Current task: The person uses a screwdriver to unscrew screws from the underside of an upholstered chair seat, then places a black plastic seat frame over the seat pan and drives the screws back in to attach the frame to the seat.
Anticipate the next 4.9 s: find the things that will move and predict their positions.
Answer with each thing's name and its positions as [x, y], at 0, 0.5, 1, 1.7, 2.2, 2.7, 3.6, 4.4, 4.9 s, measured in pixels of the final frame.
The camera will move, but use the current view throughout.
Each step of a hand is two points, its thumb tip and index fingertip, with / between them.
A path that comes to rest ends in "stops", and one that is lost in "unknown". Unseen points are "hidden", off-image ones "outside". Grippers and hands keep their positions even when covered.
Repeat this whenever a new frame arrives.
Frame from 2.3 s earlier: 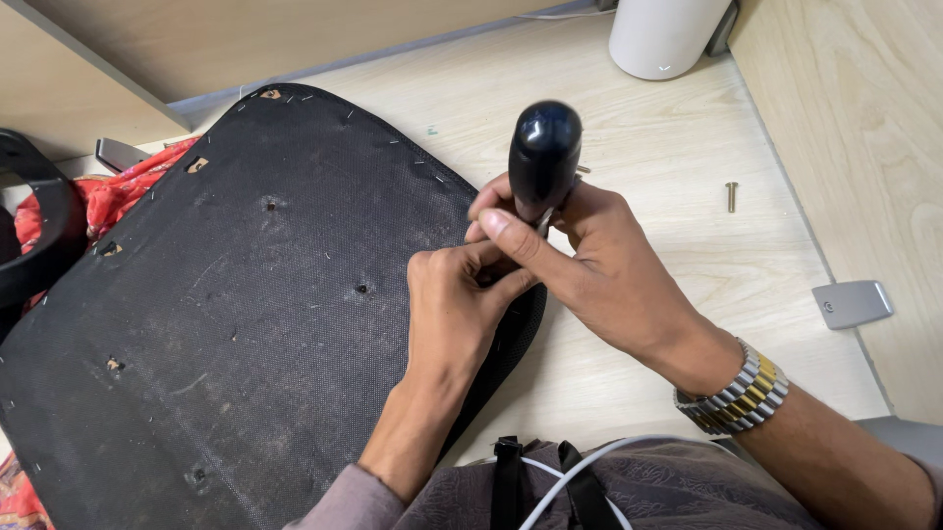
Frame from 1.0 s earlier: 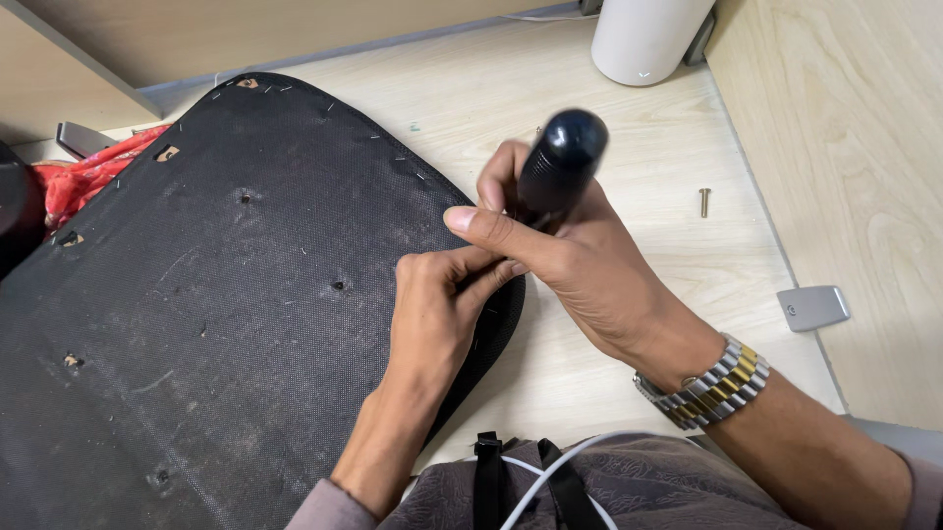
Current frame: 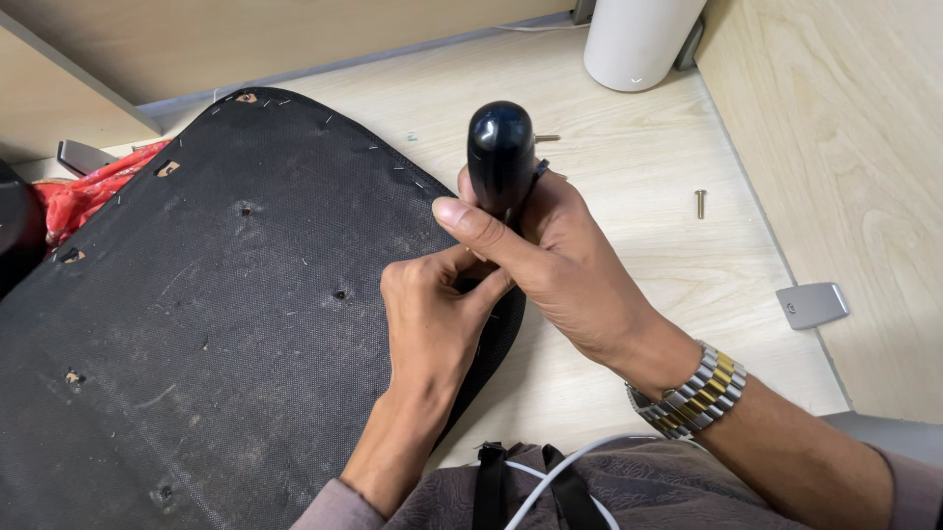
black-handled screwdriver: [502, 174] [494, 172] [505, 160] [433, 188] [481, 175] [482, 166] [470, 149] [485, 187] [518, 153]
left hand: [509, 265]/[499, 256] [509, 265]/[501, 253] [511, 273]/[506, 263] [503, 265]/[502, 244] [504, 268]/[493, 256] [500, 267]/[500, 256] [499, 258]/[498, 251] [502, 269]/[495, 276] [513, 272]/[500, 257]
right hand: [444, 213]/[477, 236] [453, 215]/[461, 224] [467, 197]/[460, 208] [454, 243]/[435, 194] [451, 250]/[451, 204] [462, 233]/[445, 181] [473, 219]/[456, 188] [462, 246]/[437, 202] [463, 229]/[462, 143]

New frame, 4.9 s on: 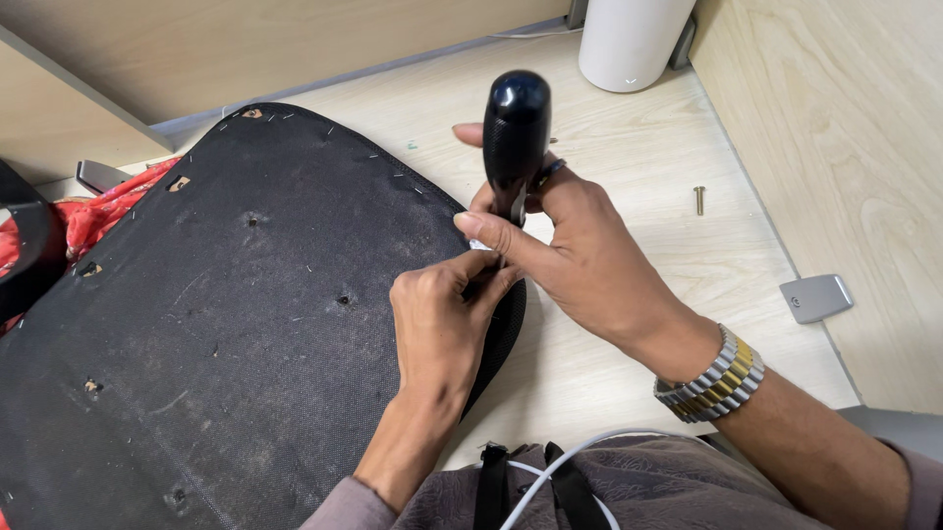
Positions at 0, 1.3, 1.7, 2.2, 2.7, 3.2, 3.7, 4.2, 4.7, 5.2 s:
black-handled screwdriver: [513, 152] [492, 157] [471, 174] [459, 164] [573, 145] [562, 257] [553, 273] [586, 248] [571, 226] [563, 243]
black upholstered chair seat: [236, 342] [236, 342] [236, 342] [236, 342] [236, 342] [236, 342] [236, 342] [236, 342] [236, 342] [200, 420]
left hand: [513, 271]/[500, 257] [507, 271]/[506, 262] [509, 260]/[493, 252] [512, 277]/[491, 282] [544, 263]/[560, 247] [537, 299]/[513, 245] [511, 282]/[479, 225] [545, 341]/[479, 252] [447, 328]/[406, 278] [282, 444]/[247, 399]
right hand: [461, 228]/[459, 145] [468, 217]/[450, 230] [459, 233]/[446, 245] [453, 237]/[444, 241] [554, 182]/[546, 182] [551, 275]/[563, 277] [542, 292]/[555, 291] [584, 268]/[602, 258] [584, 269]/[603, 242] [455, 375]/[460, 317]

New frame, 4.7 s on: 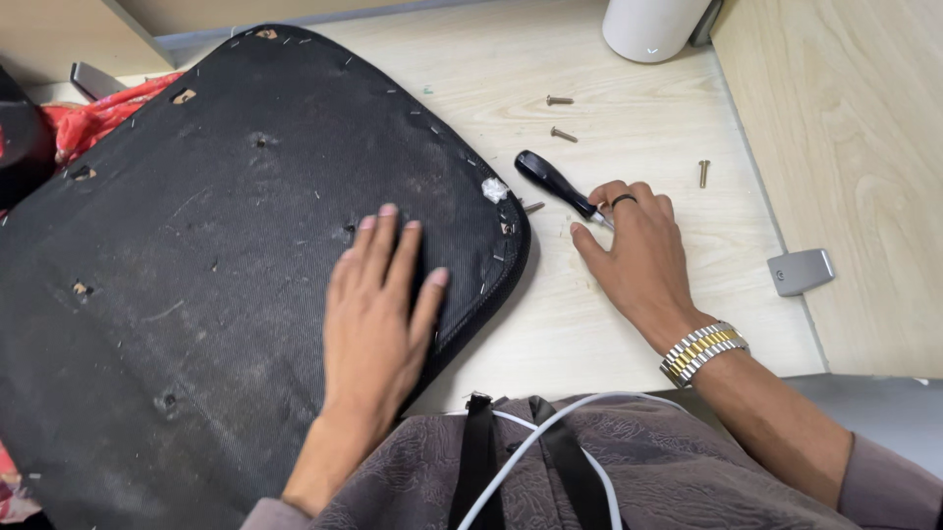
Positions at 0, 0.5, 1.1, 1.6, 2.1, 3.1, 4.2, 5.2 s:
black-handled screwdriver: [567, 193] [549, 211] stops
black upholstered chair seat: [236, 258] [221, 302] [208, 333] [229, 354] [215, 339] [221, 331] stops
black plastic armrest frame with round holes: [22, 144] [22, 144] [22, 144] [22, 144] [22, 144] [22, 144] outside [113, 339]
left hand: [440, 273]/[405, 225] [279, 366]/[247, 324] [68, 488]/[9, 504] [61, 504]/[97, 505] [55, 465]/outside outside outside [61, 507]/[68, 489]
right hand: [575, 231]/[596, 207] [445, 316]/[453, 265] [422, 263]/[454, 209] [410, 189]/[469, 187] [425, 180]/[476, 199] [541, 344]/[577, 311] [545, 250]/[537, 230] [557, 239]/[570, 222]

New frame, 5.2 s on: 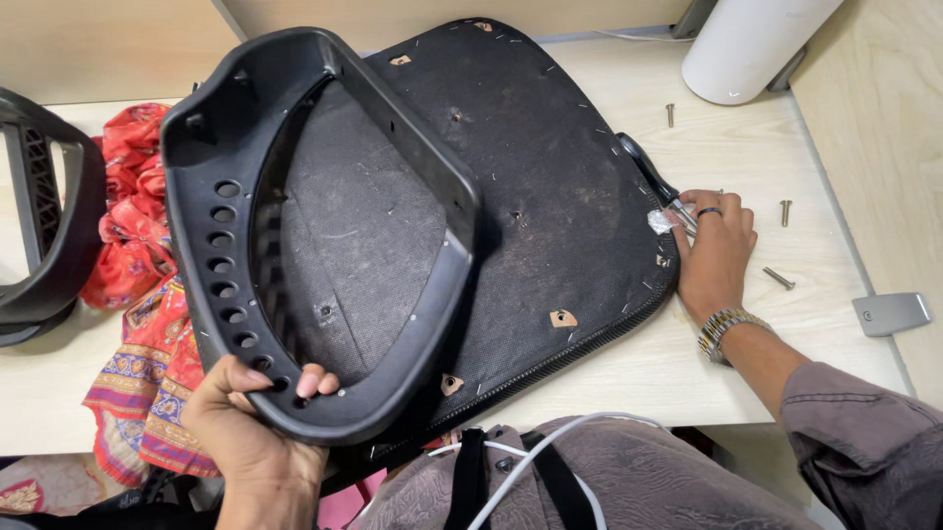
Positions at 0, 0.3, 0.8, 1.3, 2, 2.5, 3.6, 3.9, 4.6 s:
black-handled screwdriver: [660, 187] [660, 187] [662, 164] [773, 117] [579, 213] [567, 215] [605, 219] [640, 177] [590, 93]
black plastic armrest frame with round holes: [317, 236] [352, 246] [402, 229] [402, 221] [399, 205] [392, 216] [381, 241] [385, 254] [371, 251]
left hand: [253, 374]/[256, 363] [256, 377]/[260, 376] [293, 296]/[303, 312] [431, 262]/[405, 247] [535, 295]/[503, 251] [510, 341]/[494, 288] [453, 382]/[473, 271] [468, 387]/[456, 302] [452, 168]/[463, 177]
right hand: [668, 215]/[682, 201] [664, 215]/[681, 209] [679, 202]/[689, 210] [715, 148]/[724, 160] [550, 232]/[551, 262] [549, 247]/[564, 270] [600, 201]/[587, 238] [628, 159]/[610, 195] [534, 113]/[530, 118]

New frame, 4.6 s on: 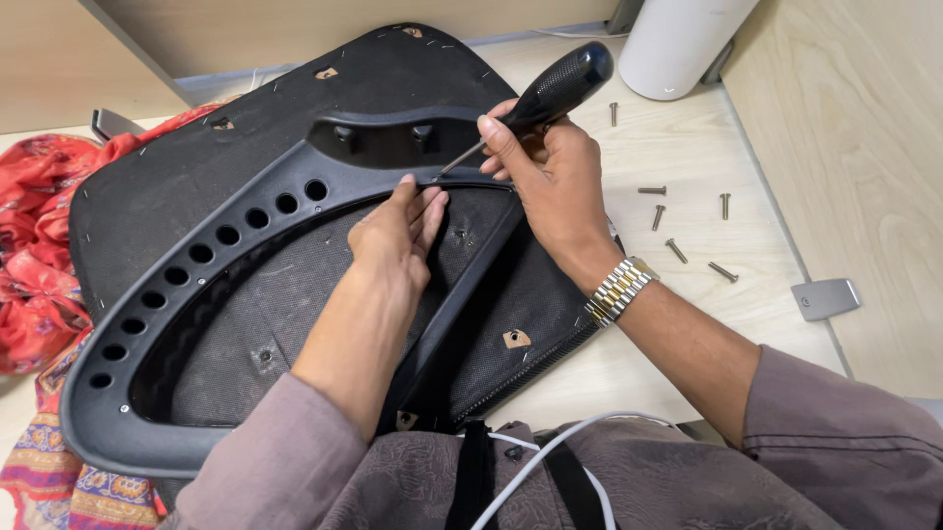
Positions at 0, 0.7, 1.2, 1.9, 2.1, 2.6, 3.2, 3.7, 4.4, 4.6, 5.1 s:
black-handled screwdriver: [530, 107] [442, 78] [423, 55] [426, 55] [436, 53] [436, 49] [436, 50] [446, 47] [419, 48] [421, 52] [470, 51]
left hand: [405, 180]/[418, 189] [399, 189]/[400, 191] [435, 156]/[434, 118] [441, 132]/[450, 109] [445, 133]/[451, 114] [438, 129]/[442, 104] [445, 132]/[447, 107] [448, 133]/[452, 114] [439, 132]/[446, 121] [441, 132]/[443, 128] [414, 160]/[408, 115]
right hand: [481, 125]/[478, 130] [416, 129]/[451, 140] [410, 117]/[424, 109] [412, 89]/[429, 53] [414, 87]/[453, 81] [421, 95]/[446, 78] [425, 109]/[435, 82] [415, 96]/[467, 95] [415, 104]/[444, 103] [411, 104]/[438, 98] [411, 38]/[441, 65]

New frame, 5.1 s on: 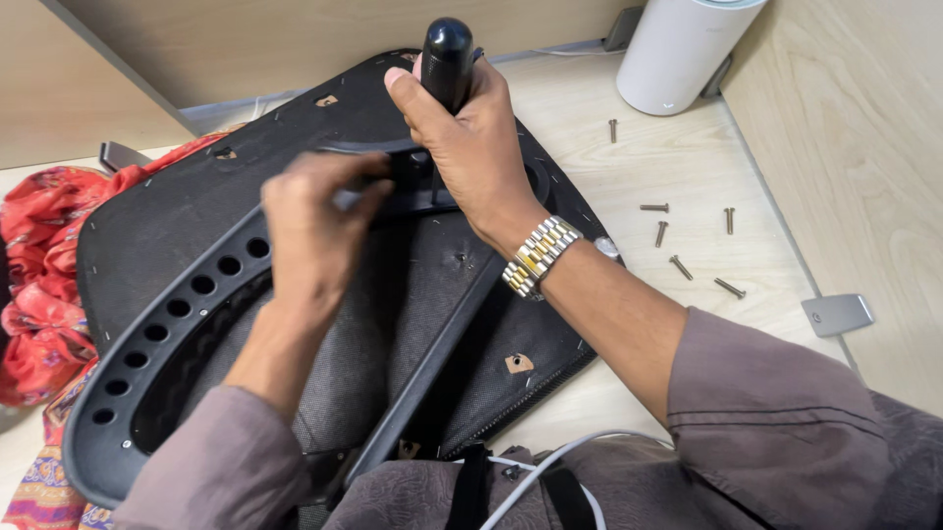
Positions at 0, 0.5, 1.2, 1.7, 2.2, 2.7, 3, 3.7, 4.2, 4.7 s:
black-handled screwdriver: [445, 85] [430, 75] [433, 58] [437, 72] [406, 67] [400, 76] [410, 69] [384, 68] [391, 72] [404, 85]
left hand: [399, 191]/[391, 147] [388, 170]/[357, 145] [441, 180]/[423, 157] [429, 166]/[425, 149] [427, 171]/[426, 153] [417, 169]/[416, 155] [420, 168]/[415, 151] [412, 170]/[407, 150] [429, 162]/[406, 147] [436, 165]/[421, 159]
right hand: [385, 77]/[418, 100] [377, 74]/[406, 92] [391, 91]/[417, 87] [376, 64]/[408, 82] [370, 105]/[394, 90] [335, 81]/[370, 81] [341, 75]/[380, 90] [306, 59]/[350, 90] outside/[349, 49] outside/[379, 74]

